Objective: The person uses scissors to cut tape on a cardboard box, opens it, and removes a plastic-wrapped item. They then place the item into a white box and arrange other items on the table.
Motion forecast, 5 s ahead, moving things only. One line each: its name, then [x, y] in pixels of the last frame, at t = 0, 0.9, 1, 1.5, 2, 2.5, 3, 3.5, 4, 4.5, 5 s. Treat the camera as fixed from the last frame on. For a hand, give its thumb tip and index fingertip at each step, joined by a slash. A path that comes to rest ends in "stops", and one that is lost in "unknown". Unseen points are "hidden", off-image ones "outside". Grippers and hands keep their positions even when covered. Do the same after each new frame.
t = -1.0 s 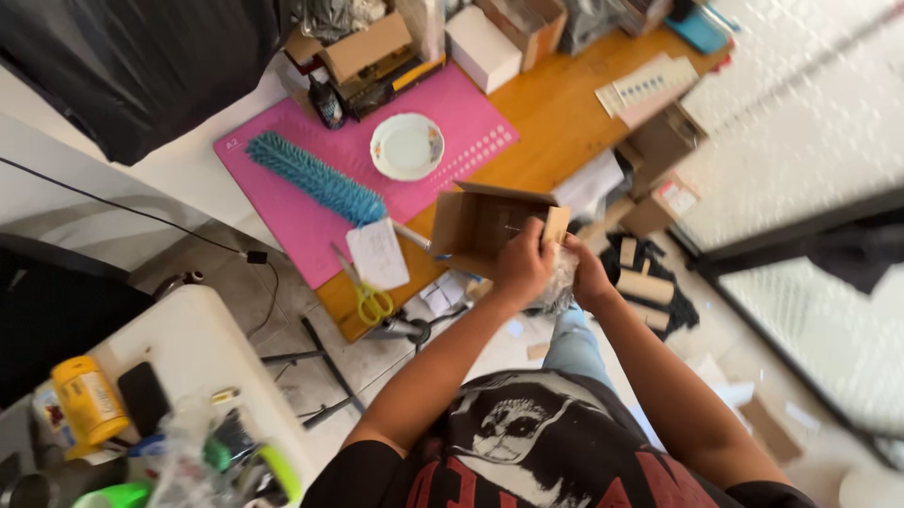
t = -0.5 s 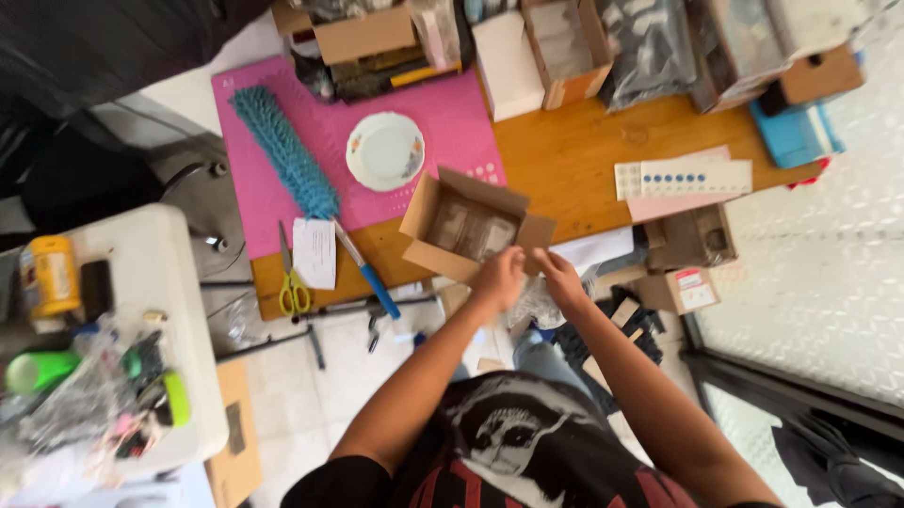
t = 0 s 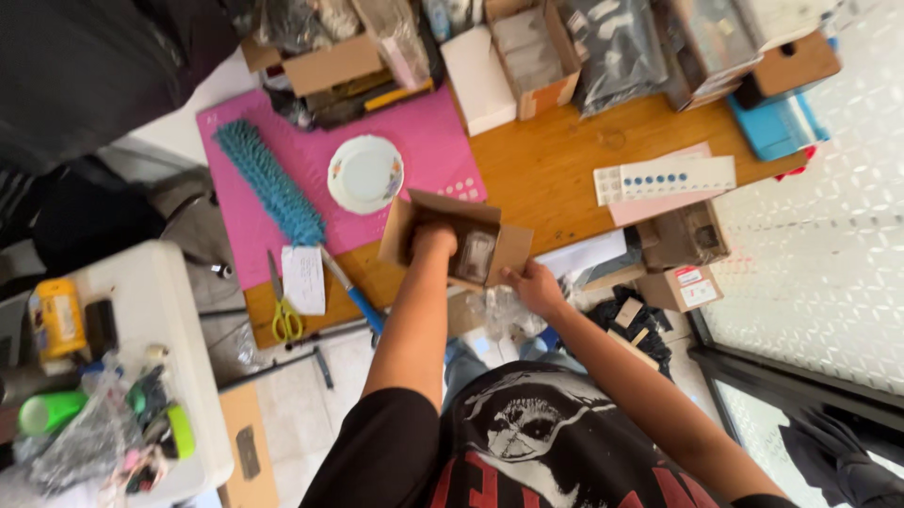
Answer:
small brown cardboard box: [455, 243] [459, 248] [459, 248] [457, 245] [455, 243] [456, 245] [455, 246] [446, 247] [449, 245] [440, 261] [442, 276]
stack of clear plastic cases: [473, 254] [472, 254] [472, 254] [461, 242] [464, 252] [465, 254] [466, 257] [457, 255] [448, 246] [460, 249] [460, 256]
crumpled clear plastic wrap: [506, 310] [510, 309] [511, 307] [506, 307] [503, 308] [501, 310] [498, 312] [485, 306] [486, 308] [481, 317] [482, 316]
left hand: [447, 242]/[442, 227] [480, 259]/[445, 229] [466, 258]/[441, 234] [451, 238]/[439, 224] [437, 251]/[443, 223] [436, 241]/[444, 235] [429, 259]/[440, 254] [418, 264]/[425, 260] [450, 243]/[453, 236] [478, 264]/[472, 258] [474, 274]/[473, 263]
right hand: [503, 269]/[508, 270] [505, 263]/[509, 256] [505, 262]/[508, 258] [504, 264]/[507, 261] [502, 265]/[506, 260] [502, 268]/[505, 268] [502, 271]/[509, 271] [499, 268]/[503, 269] [496, 267]/[503, 270] [484, 277]/[502, 276] [490, 276]/[492, 265]

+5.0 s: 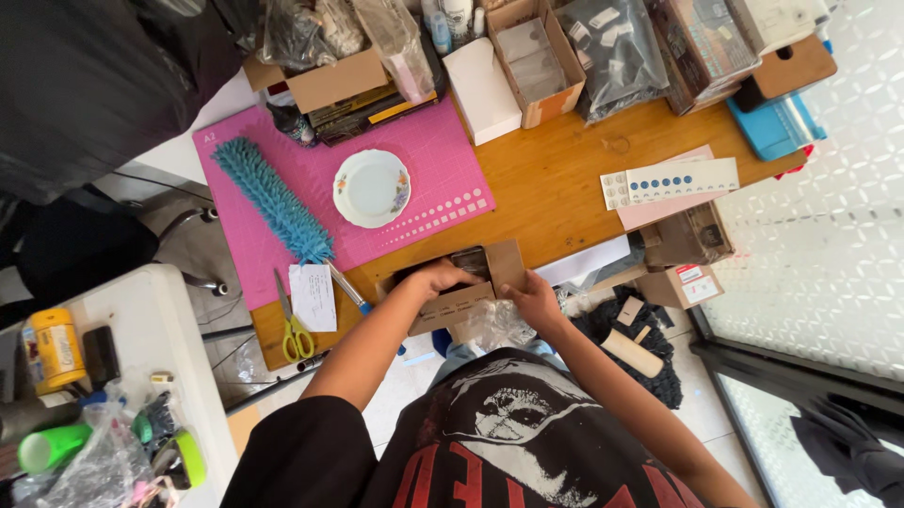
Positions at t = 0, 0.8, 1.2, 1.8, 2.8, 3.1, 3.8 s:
small brown cardboard box: [452, 286] [445, 254] [441, 261] [474, 228] stops
stack of clear plastic cases: [469, 265] [477, 259] [482, 256] [449, 204] [493, 256] [495, 187] [526, 77]
crumpled clear plastic wrap: [494, 325] [509, 301] [509, 298] [543, 258] [527, 325] [540, 285] [611, 314]
left hand: [485, 283]/[482, 272] [488, 273]/[485, 246] [475, 280]/[483, 243] [438, 204]/[429, 176] [502, 262]/[513, 224] [497, 194]/[506, 171] [532, 89]/[530, 51]
right hand: [501, 284]/[502, 273] [496, 250]/[496, 240] [496, 252]/[508, 250] [536, 200]/[556, 156] [501, 301]/[503, 204] [527, 252]/[568, 158] [629, 270]/[657, 247]

